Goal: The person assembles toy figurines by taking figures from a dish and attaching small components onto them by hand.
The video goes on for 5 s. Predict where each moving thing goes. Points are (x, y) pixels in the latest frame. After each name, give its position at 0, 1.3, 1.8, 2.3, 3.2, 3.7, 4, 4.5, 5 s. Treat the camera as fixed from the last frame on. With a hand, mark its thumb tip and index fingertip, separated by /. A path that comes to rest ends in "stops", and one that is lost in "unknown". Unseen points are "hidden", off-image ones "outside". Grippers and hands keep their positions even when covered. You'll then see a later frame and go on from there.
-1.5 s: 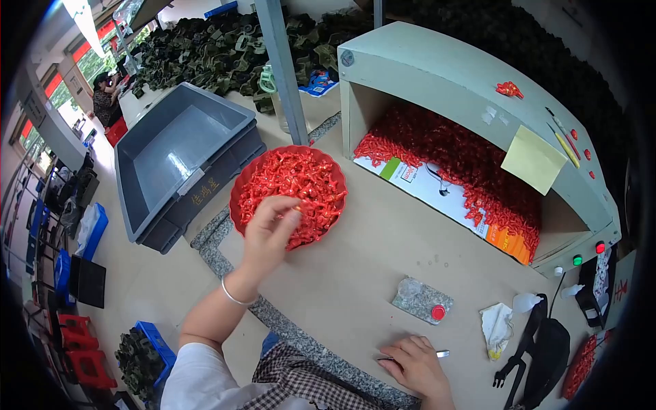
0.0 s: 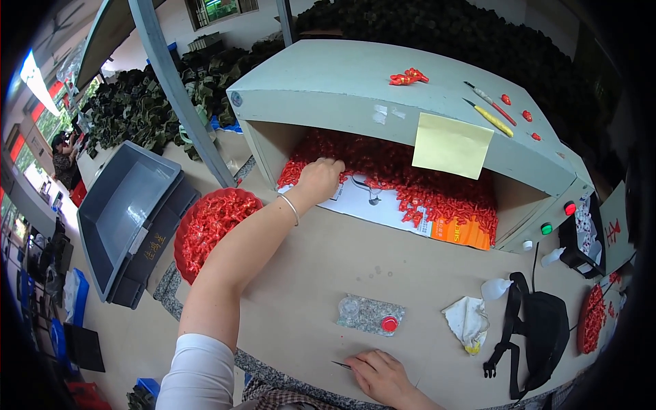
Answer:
red toy figurine body: hidden (344, 223) (306, 314) (310, 310) (319, 329) (343, 346) (341, 351) (340, 344) (340, 337)
small red toy limb: hidden hidden hidden hidden hidden (354, 354) (350, 361) (386, 350) (404, 334)
left hand: (335, 177)/(339, 170) (342, 213)/(349, 212) (300, 308)/(309, 302) (307, 306)/(319, 299) (313, 326)/(322, 321) (342, 354)/(354, 349) (342, 353)/(347, 361) (339, 348)/(350, 350) (339, 341)/(351, 342)
right hand: (357, 369)/(353, 360) (367, 364)/(363, 357) (451, 289)/(451, 282) (443, 221)/(445, 211) (478, 232)/(480, 226) (352, 358)/(358, 347) (343, 368)/(349, 352) (383, 357)/(385, 348) (407, 341)/(409, 333)

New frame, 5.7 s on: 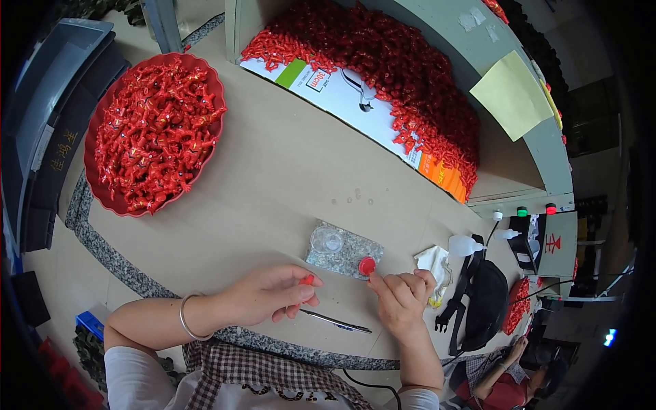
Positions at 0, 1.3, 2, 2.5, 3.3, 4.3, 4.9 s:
red toy figurine body: (308, 281) (310, 286) (312, 288) (315, 287) (317, 288) (318, 290) (317, 295)
small red toy limb: (370, 275) (371, 274) (376, 290) (340, 294) (378, 284) (341, 296) (326, 303)
right hand: (377, 285)/(377, 276) (381, 284)/(379, 274) (377, 295)/(383, 290) (345, 299)/(349, 293) (387, 284)/(377, 286) (344, 301)/(348, 295) (327, 307)/(333, 300)

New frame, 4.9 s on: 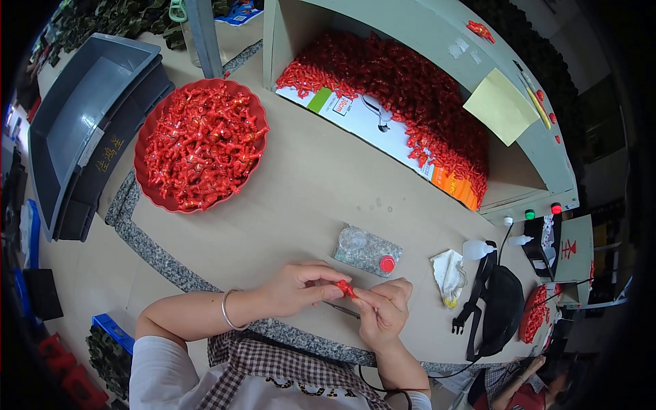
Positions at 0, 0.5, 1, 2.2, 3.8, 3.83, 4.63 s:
red toy figurine body: (343, 287) (343, 287) (342, 287) (340, 280) hidden hidden (346, 273)
left hand: (339, 291)/(349, 280) (340, 290)/(350, 276) (338, 291)/(346, 279) (337, 286)/(341, 277) (339, 285)/(344, 268) (339, 286)/(344, 268) (339, 282)/(353, 263)
right hand: (352, 298)/(358, 291) (350, 294)/(354, 286) (346, 296)/(351, 287) (346, 289)/(349, 282) (354, 284)/(353, 279) (355, 284)/(353, 279) (347, 290)/(354, 282)

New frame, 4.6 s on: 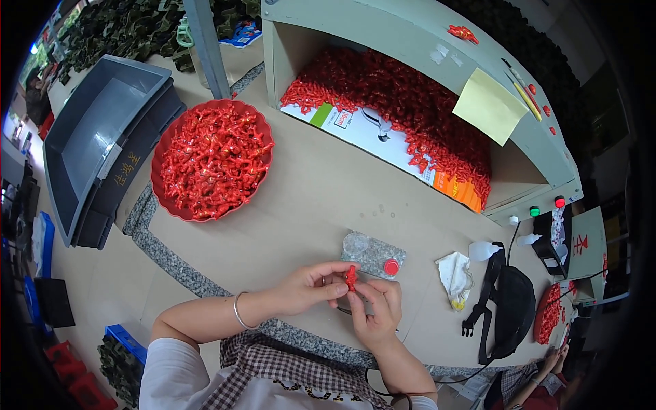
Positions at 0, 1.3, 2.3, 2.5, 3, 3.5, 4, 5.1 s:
red toy figurine body: (351, 276) (337, 270) (332, 279) (333, 282) (337, 287) (340, 294) (339, 297) (343, 290)
small red toy limb: (352, 288) (323, 288) hidden hidden hidden hidden hidden hidden
small red toy limb: hidden hidden (353, 295) (351, 300) (407, 274) (400, 273) (398, 273) (429, 266)
left hand: (344, 285)/(358, 267) (338, 269)/(355, 260) (343, 289)/(350, 281) (343, 290)/(350, 284) (343, 296)/(350, 289) (341, 302)/(349, 295) (341, 304)/(351, 297) (337, 295)/(349, 288)
right hand: (352, 293)/(358, 284) (339, 302)/(336, 293) (349, 299)/(356, 293) (348, 302)/(356, 297) (416, 269)/(409, 279) (407, 266)/(403, 281) (405, 267)/(402, 280) (434, 260)/(428, 275)

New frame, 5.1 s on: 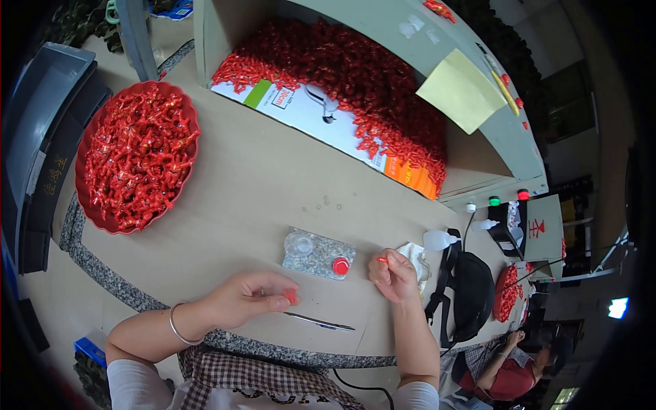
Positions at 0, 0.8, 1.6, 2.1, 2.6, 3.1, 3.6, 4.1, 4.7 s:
red toy figurine body: (290, 296) (301, 298) (305, 294) (302, 296) (303, 291) (304, 289) (300, 286) (299, 285) (297, 280)
small red toy limb: (382, 260) (399, 283) (314, 305) (312, 303) (312, 299) (314, 295) (309, 294) (307, 290) (305, 288)
left hand: (285, 303)/(297, 293) (296, 302)/(307, 294) (300, 297)/(312, 286) (295, 299)/(308, 289) (296, 297)/(307, 286) (294, 293)/(306, 282) (295, 292)/(305, 282) (293, 289)/(303, 278) (291, 285)/(301, 276)
right hand: (388, 253)/(382, 269) (407, 274)/(398, 291) (316, 308)/(322, 308) (308, 306)/(317, 302) (309, 302)/(320, 297) (307, 298)/(317, 292) (310, 298)/(320, 293) (307, 293)/(316, 288) (305, 291)/(312, 284)

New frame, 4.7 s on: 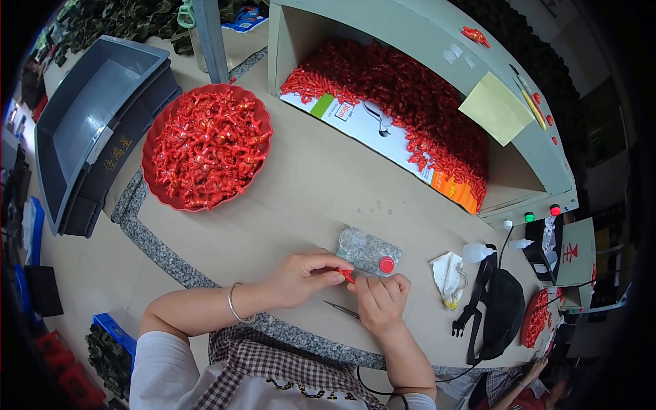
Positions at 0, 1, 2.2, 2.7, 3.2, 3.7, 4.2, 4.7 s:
red toy figurine body: (345, 274) (345, 271) (342, 271) (343, 272) (343, 272) (343, 258) (342, 255) (341, 251)
small red toy limb: (352, 281) (351, 278) (348, 279) (349, 279) (348, 282) (355, 265) hidden hidden
left hand: (340, 278)/(349, 270) (339, 274)/(348, 267) (336, 276)/(346, 265) (335, 275)/(345, 266) (337, 279)/(351, 261) (335, 263)/(351, 249) unknown
right hand: (351, 284)/(359, 278) (351, 282)/(359, 276) (349, 284)/(357, 279) (349, 282)/(358, 277) (345, 286)/(357, 279) (385, 283)/(388, 280) (416, 281)/(418, 274) (422, 280)/(421, 274)

